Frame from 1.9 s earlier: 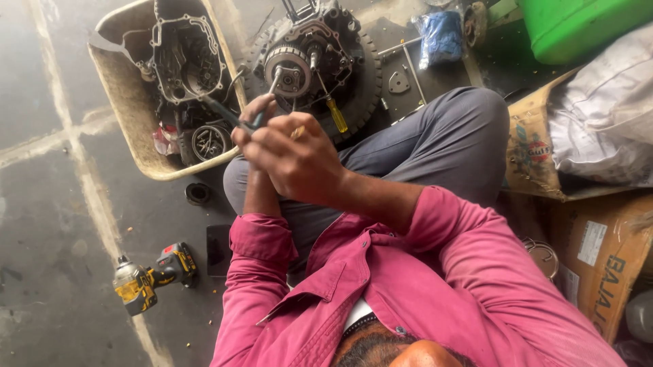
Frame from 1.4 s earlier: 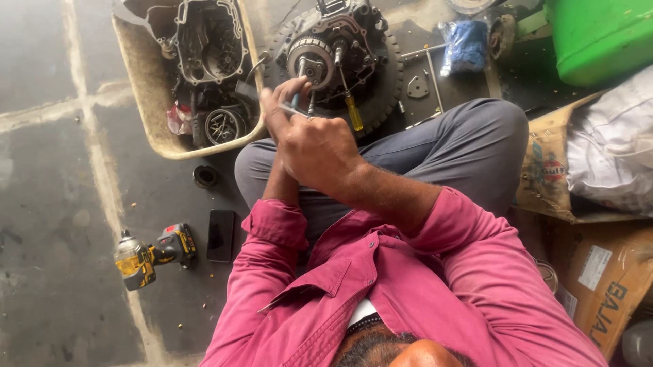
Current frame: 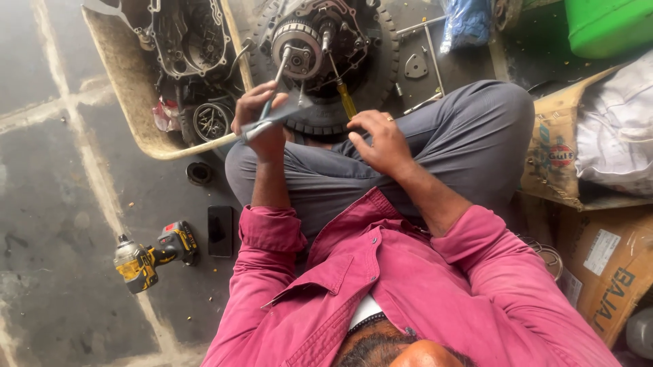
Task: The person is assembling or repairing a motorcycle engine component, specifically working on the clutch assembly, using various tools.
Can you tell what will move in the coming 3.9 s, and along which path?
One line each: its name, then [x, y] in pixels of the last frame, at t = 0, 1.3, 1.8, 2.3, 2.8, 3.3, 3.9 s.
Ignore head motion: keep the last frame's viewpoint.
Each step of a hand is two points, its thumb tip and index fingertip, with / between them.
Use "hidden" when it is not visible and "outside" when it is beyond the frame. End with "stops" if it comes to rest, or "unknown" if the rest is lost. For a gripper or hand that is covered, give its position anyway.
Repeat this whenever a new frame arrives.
metal T-handle socket wrench: [268, 103] [285, 114] [290, 107] [292, 113] [300, 109] stops
left hand: [285, 94]/[273, 87] [294, 111]/[292, 102] [298, 107]/[292, 97] [302, 112]/[297, 104] [303, 112]/[301, 103] [307, 112]/[302, 104] [298, 109]/[297, 97]
right hand: [355, 131]/[355, 120] [349, 140]/[350, 131] [348, 141]/[350, 131] [349, 143]/[351, 133] [347, 145]/[349, 135] stops

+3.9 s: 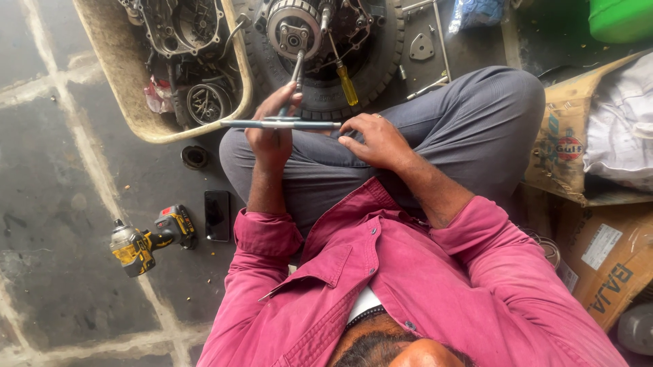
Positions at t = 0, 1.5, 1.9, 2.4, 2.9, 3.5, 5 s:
metal T-handle socket wrench: [288, 103] [296, 105] [296, 95] [296, 90] [298, 101] [300, 106] [283, 98]
left hand: [289, 102]/[288, 90] [300, 106]/[295, 100] [309, 108]/[303, 91] [310, 105]/[309, 87] [313, 103]/[306, 85] [307, 100]/[303, 80] [294, 88]/[289, 76]
right hand: [342, 140]/[344, 131] [297, 149]/[306, 125] [296, 141]/[290, 143] [297, 142]/[290, 141] [295, 140]/[273, 132] [280, 138]/[307, 103] [282, 158]/[279, 125]

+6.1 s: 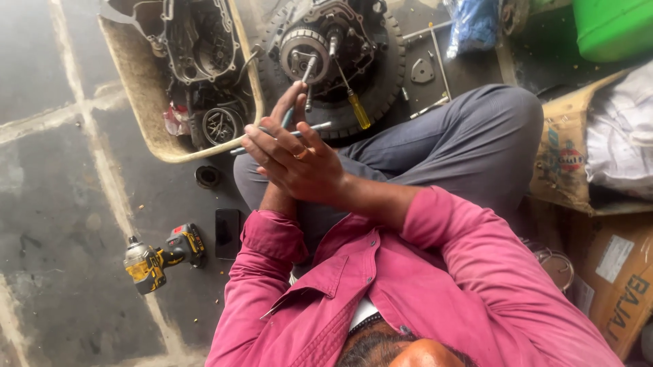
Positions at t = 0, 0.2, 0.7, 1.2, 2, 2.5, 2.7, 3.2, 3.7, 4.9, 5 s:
metal T-handle socket wrench: [293, 110] [291, 109] [286, 110] [271, 113] [282, 114] [258, 101] [263, 102] [258, 103] [259, 105] [280, 104] [279, 104]
yellow-handled screwdriver: [351, 96] [351, 96] [351, 103] [351, 106] [337, 83] [336, 83] [336, 81] [340, 81] [344, 81] [353, 80] [354, 79]
left hand: [296, 106]/[299, 83] [300, 103]/[297, 83] [293, 101]/[290, 82] [280, 97]/[278, 83] [289, 100]/[287, 86] [270, 111]/[249, 90] [259, 117]/[251, 97] [260, 112]/[250, 100] [248, 116]/[207, 107] [260, 120]/[278, 133] [256, 118]/[274, 131]
right hand: [260, 159]/[245, 135] [257, 170]/[247, 141] [312, 132]/[312, 125] [355, 125]/[366, 105] [333, 96]/[342, 84] [332, 97]/[341, 83] [332, 96]/[341, 82] [333, 92]/[344, 70] [338, 91]/[346, 69] [342, 82]/[349, 69] [343, 84]/[350, 71]

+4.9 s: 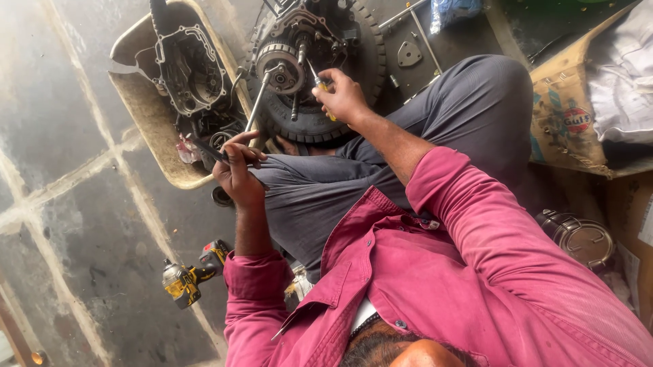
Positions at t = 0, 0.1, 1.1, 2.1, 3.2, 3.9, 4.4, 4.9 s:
metal T-handle socket wrench: [248, 127] [247, 127] [242, 136] [225, 137] [238, 129] [237, 132] [249, 122] [246, 124]
left hand: [231, 147]/[253, 154] [226, 146]/[250, 153] [206, 159]/[235, 159] [219, 154]/[230, 140] [238, 138]/[233, 125] [258, 136]/[251, 119] [269, 127]/[258, 114] [267, 130]/[253, 115]
right hand: [313, 89]/[319, 74] [314, 90]/[320, 75] [317, 96]/[324, 83] [204, 184]/[179, 165] [224, 214]/[208, 187] [222, 188]/[200, 178] [239, 180]/[214, 170] [228, 178]/[198, 161]

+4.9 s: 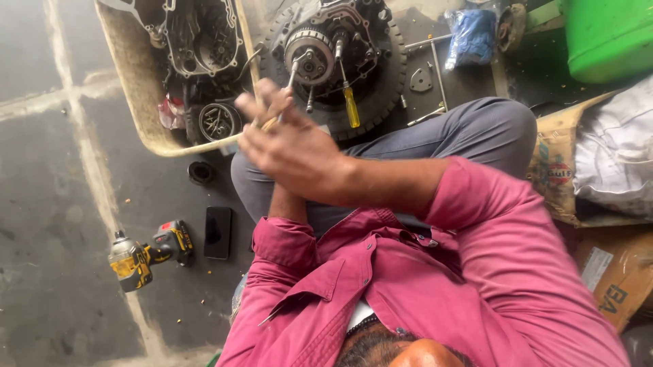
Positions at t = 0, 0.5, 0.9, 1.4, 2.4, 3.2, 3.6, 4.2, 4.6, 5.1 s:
metal T-handle socket wrench: [285, 102] [280, 114] [287, 108] [281, 104] [274, 114] [277, 113] [281, 114] [285, 123] stops
left hand: [294, 115]/[283, 97] [297, 115]/[287, 93] [298, 112]/[270, 95] [282, 117]/[280, 96] [281, 118]/[281, 104] [273, 134]/[289, 105] [268, 127]/[276, 98] [277, 120]/[285, 94] [277, 122]/[289, 95] [288, 119]/[304, 115]
right hand: [263, 147]/[240, 121] [262, 166]/[257, 131] [260, 142]/[244, 121] [272, 178]/[247, 170] [270, 157]/[268, 118] [269, 186]/[260, 188] [265, 158]/[239, 142] [266, 196]/[252, 155] [258, 175]/[251, 141] [256, 134]/[253, 116]

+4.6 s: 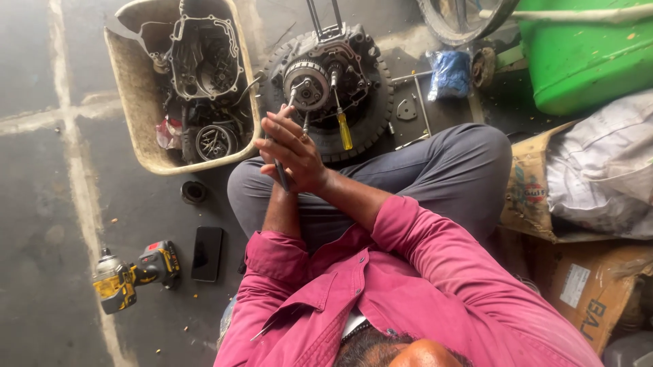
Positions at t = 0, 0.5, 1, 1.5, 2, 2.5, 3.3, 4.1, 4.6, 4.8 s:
metal T-handle socket wrench: [285, 127] [286, 129] [287, 127] [280, 129] [278, 136] [287, 141] [286, 121] [289, 121] [284, 126] [284, 114]
left hand: [276, 134]/[288, 111] [285, 133]/[299, 131] [287, 137]/[282, 118] [291, 130]/[288, 118] [277, 139]/[279, 118] [291, 141]/[290, 123] [296, 121]/[292, 107] [300, 123]/[298, 105] [287, 120]/[286, 102] [289, 122]/[285, 104]
right hand: [259, 174]/[256, 141] [260, 137]/[259, 122] [269, 156]/[254, 144] [269, 161]/[280, 117] [259, 153]/[251, 130] [279, 183]/[265, 161] [283, 155]/[280, 113] [284, 159]/[281, 123] [272, 177]/[258, 164] [274, 161]/[267, 127]

